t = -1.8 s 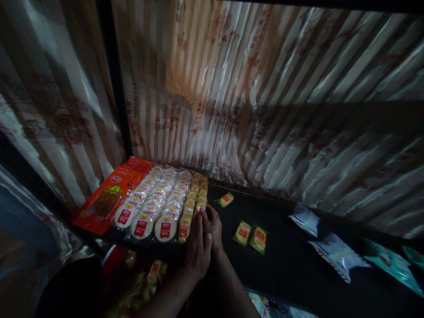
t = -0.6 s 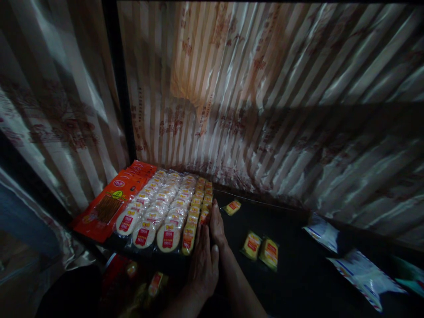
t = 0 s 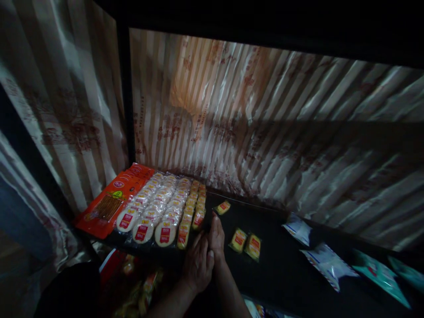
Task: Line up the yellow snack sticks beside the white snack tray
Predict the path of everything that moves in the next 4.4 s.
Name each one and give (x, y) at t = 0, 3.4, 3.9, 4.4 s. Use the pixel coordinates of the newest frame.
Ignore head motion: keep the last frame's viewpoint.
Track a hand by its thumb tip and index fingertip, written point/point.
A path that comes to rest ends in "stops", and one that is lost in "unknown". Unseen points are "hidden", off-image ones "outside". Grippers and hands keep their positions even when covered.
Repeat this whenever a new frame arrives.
left hand: (212, 253)/(210, 237) (144, 302)/(143, 306) (143, 308)/(141, 314) (136, 310)/(138, 309)
right hand: (216, 219)/(212, 213) (148, 315)/(146, 316) outside/(151, 305) outside/(145, 304)

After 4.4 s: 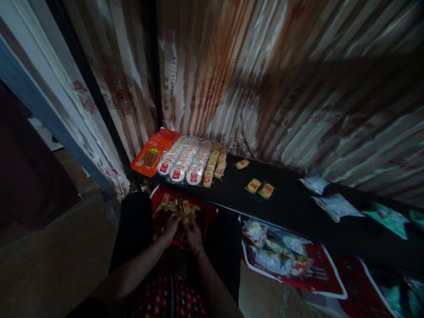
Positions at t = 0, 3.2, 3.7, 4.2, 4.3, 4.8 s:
yellow snack packet with red label: (184, 219) (193, 217) (198, 216) (215, 206) (217, 204) (226, 190)
left hand: (180, 217)/(181, 218) (193, 223)/(189, 221) (193, 222)/(193, 221) (205, 215)/(210, 210) (207, 213)/(213, 208) (216, 202)/(221, 194)
right hand: (184, 222)/(185, 216) (198, 225)/(195, 222) (201, 224)/(199, 219) (215, 216)/(216, 212) (217, 213)/(217, 209) (225, 197)/(226, 194)

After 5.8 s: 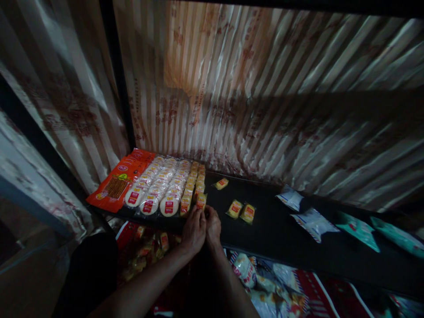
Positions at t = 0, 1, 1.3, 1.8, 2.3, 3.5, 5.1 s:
yellow snack packet with red label: (201, 202) (200, 199) (199, 199) (199, 199) (198, 197) (198, 191) (197, 197)
left hand: (202, 218)/(203, 209) (203, 214)/(203, 205) (203, 217)/(203, 206) (195, 217)/(201, 205) stops
right hand: (204, 211)/(202, 208) (202, 205)/(203, 203) (201, 207)/(202, 203) (201, 204)/(201, 202) (202, 205)/(201, 200) (202, 193)/(204, 188) (213, 184)/(211, 181)

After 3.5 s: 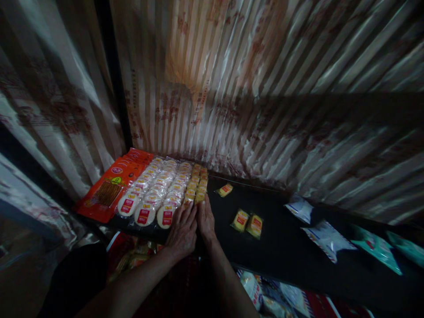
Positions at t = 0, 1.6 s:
right hand: (204, 202)/(206, 194) (216, 191)/(213, 186)

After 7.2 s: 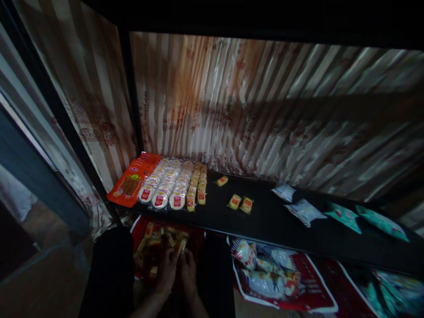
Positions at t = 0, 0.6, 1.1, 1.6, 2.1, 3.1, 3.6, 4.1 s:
yellow snack packet with red label: (182, 246) (176, 246) (180, 244) (190, 238) (199, 226) (203, 205) (204, 202) (202, 200)
left hand: (174, 255)/(176, 252) (174, 255)/(175, 250) (176, 253)/(176, 248) (184, 250)/(185, 243) (193, 237)/(195, 228) (198, 225)/(201, 211) (199, 224)/(203, 210) (194, 219)/(201, 208)
right hand: (182, 251)/(179, 251) (177, 254)/(177, 252) (182, 252)/(183, 242) (191, 249)/(192, 240) (201, 235)/(203, 227) (207, 213)/(208, 206) (208, 209)/(209, 204) (206, 206)/(207, 201)

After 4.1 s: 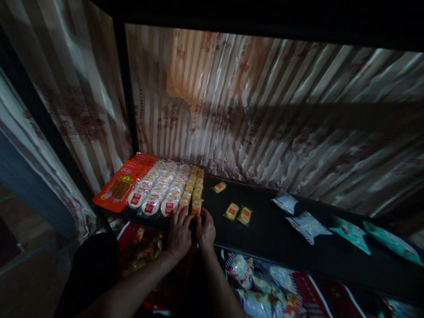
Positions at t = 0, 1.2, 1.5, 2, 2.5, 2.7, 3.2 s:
left hand: (185, 229)/(194, 216) (184, 229)/(190, 217) (184, 226)/(189, 213) (184, 225)/(189, 209) (184, 226)/(187, 206) stops
right hand: (200, 215)/(202, 209) (197, 211)/(202, 206) (197, 211)/(201, 206) (197, 209)/(202, 205) (196, 204)/(203, 199) (195, 204)/(201, 199) (194, 204)/(200, 200)

